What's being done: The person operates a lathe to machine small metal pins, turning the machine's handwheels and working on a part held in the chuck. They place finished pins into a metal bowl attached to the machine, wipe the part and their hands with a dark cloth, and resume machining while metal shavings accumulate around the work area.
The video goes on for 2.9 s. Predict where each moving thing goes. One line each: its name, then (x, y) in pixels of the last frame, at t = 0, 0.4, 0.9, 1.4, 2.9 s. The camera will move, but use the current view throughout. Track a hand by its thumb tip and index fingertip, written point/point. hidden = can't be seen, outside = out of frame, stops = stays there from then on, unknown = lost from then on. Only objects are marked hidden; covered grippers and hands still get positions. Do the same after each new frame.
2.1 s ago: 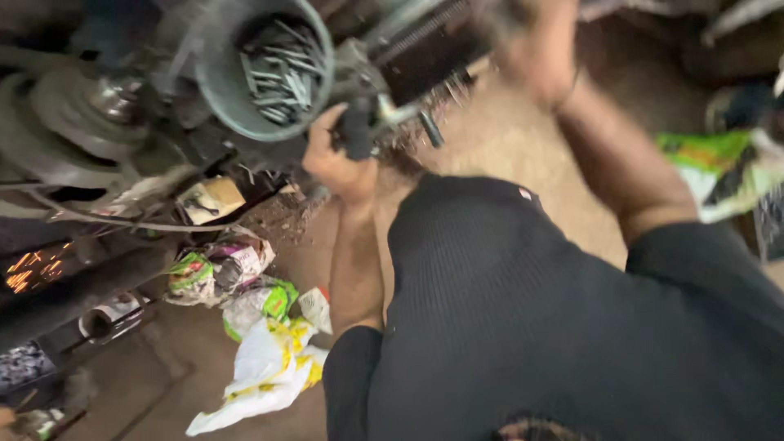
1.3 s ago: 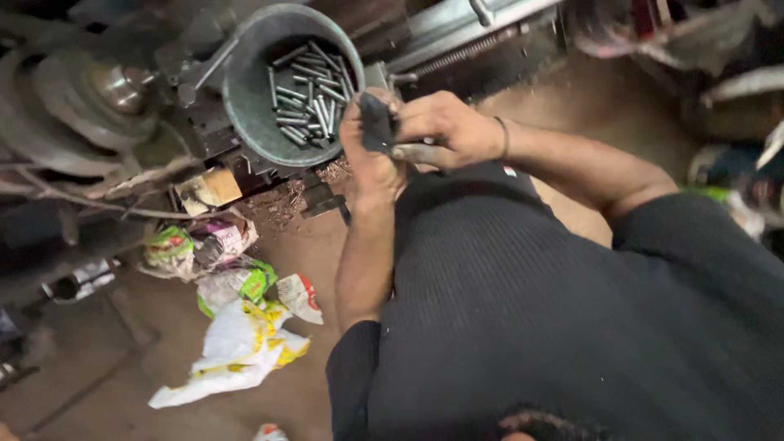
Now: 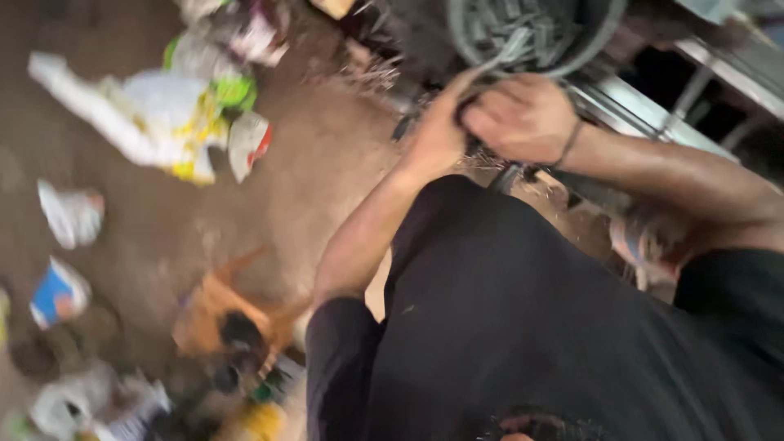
dark cloth: (467, 116) (431, 79) (496, 47) (490, 30) outside
left hand: (475, 120)/(490, 65) (446, 72)/(450, 33) (481, 27)/(490, 23) (471, 28)/(495, 20) outside
right hand: (487, 126)/(475, 112) (543, 132)/(561, 118) (573, 145)/(589, 143) (569, 140)/(583, 139) (646, 136)/(658, 134)

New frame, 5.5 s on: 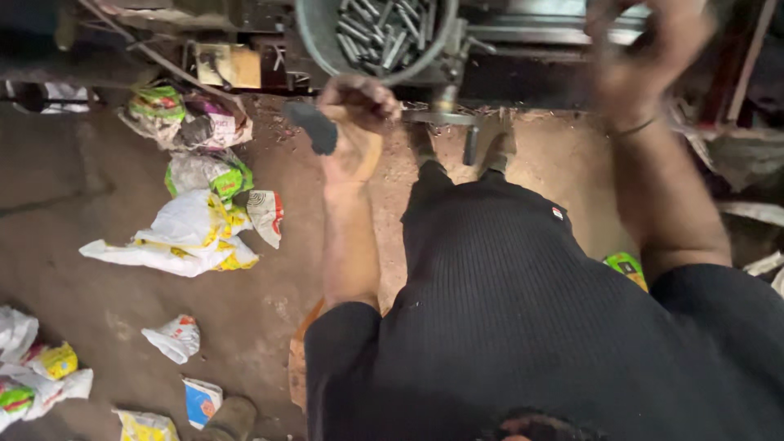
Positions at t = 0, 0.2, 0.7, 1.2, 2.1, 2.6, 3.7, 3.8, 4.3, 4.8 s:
dark cloth: (314, 125) (384, 137) (531, 214) (623, 398) outside outside outside outside outside outside
left hand: (325, 107)/(358, 88) (416, 130)/(463, 80) (568, 231)/(609, 219) (648, 407)/(639, 409) outside outside outside outside outside outside

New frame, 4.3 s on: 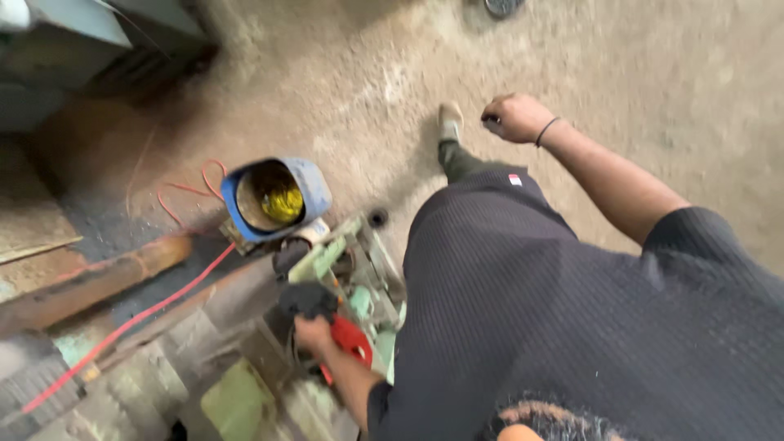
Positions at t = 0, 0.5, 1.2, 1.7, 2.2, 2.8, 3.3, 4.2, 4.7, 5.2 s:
dark cloth: (307, 300) (276, 237) (367, 290) (527, 293) (709, 333) outside outside outside outside outside
left hand: (312, 308)/(300, 307) (268, 251)/(261, 245) (372, 304)/(367, 299) (545, 289)/(533, 302) (721, 331)/(711, 338) outside outside outside outside outside
right hand: (483, 126)/(483, 122) (438, 15)/(444, 9) (302, 107)/(298, 105) (412, 192)/(409, 195) (492, 267)/(483, 263) (601, 422)/(605, 423) outside outside outside outside

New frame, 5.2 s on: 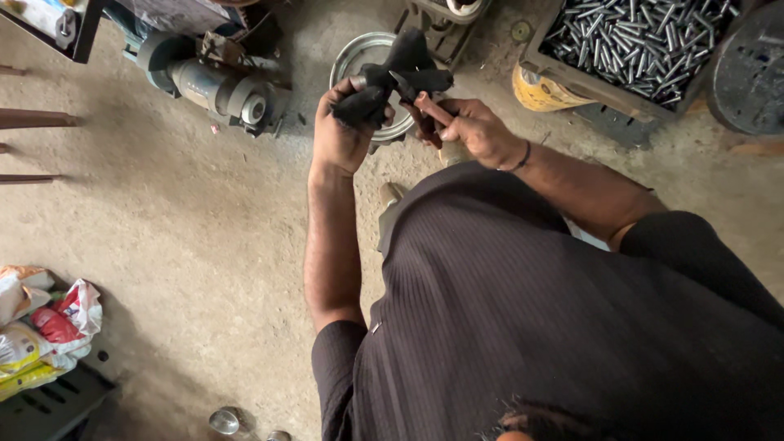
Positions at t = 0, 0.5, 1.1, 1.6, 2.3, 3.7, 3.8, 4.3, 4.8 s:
dark cloth: (390, 81) (401, 77) (383, 76) (399, 65) (416, 76) (402, 86) (401, 84) (401, 83) (383, 73)
red-handled cutting pliers: (421, 104) (429, 107) (439, 84) (430, 101) (434, 109) (429, 111) (427, 109) (424, 111) (404, 94)
left hand: (370, 92)/(372, 84) (379, 85)/(382, 80) (377, 80)/(380, 70) (387, 79)/(398, 54) (403, 89)/(418, 66) (390, 96)/(406, 70) (392, 95)/(407, 69) (388, 99)/(408, 70) (370, 86)/(382, 65)
right hand: (448, 131)/(415, 121) (431, 136)/(423, 118) (446, 125)/(433, 109) (439, 137)/(418, 122) (440, 133)/(429, 122) (439, 140)/(429, 132) (437, 137)/(420, 120) (426, 131)/(422, 123) (396, 120)/(405, 112)

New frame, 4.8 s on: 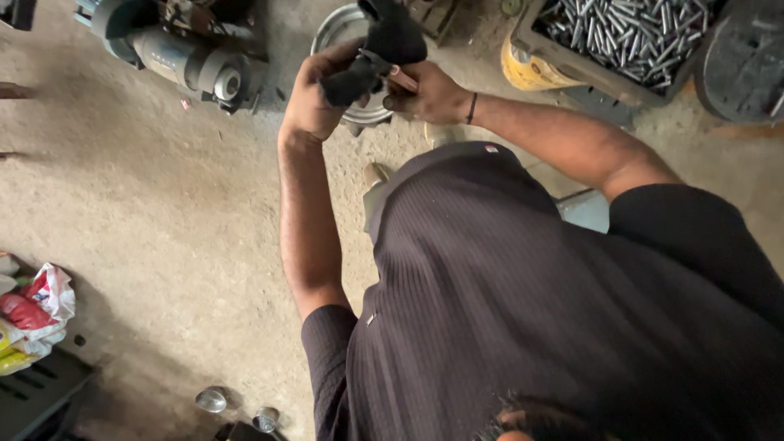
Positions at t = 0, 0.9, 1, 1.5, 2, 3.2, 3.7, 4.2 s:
dark cloth: (372, 54) (336, 61) (338, 59) (298, 96) (327, 145) (516, 301) (607, 390) outside
red-handled cutting pliers: (392, 74) (373, 77) (370, 78) (395, 49) hidden (374, 71) stops
left hand: (359, 69)/(371, 45) (329, 70)/(338, 39) (325, 69)/(336, 37) (300, 79)/(296, 60) (331, 135)/(323, 120) (525, 296)/(523, 291) (607, 385)/(612, 380) outside
right hand: (385, 104)/(395, 96) (367, 98)/(371, 97) (363, 96)/(363, 96) (378, 65)/(375, 52) unknown

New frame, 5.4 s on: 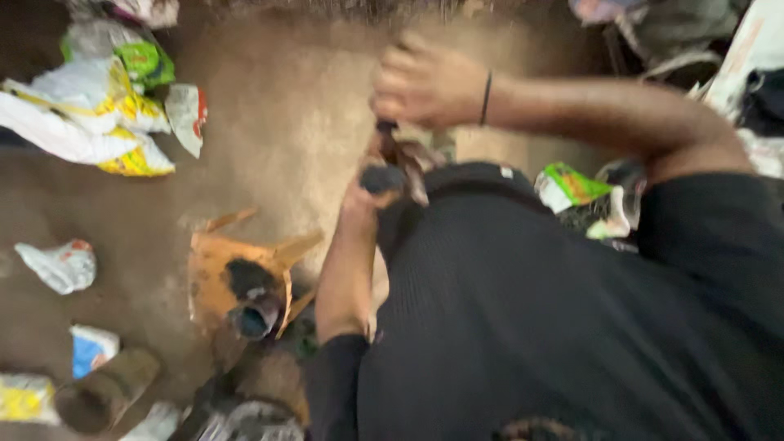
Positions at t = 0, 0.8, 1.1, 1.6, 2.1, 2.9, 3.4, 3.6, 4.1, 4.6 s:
dark cloth: (382, 165) outside outside outside outside outside outside outside outside outside
left hand: (390, 148)/(425, 115) outside outside outside outside outside outside outside outside outside
right hand: (396, 106)/(390, 95) outside outside outside outside outside outside outside outside outside

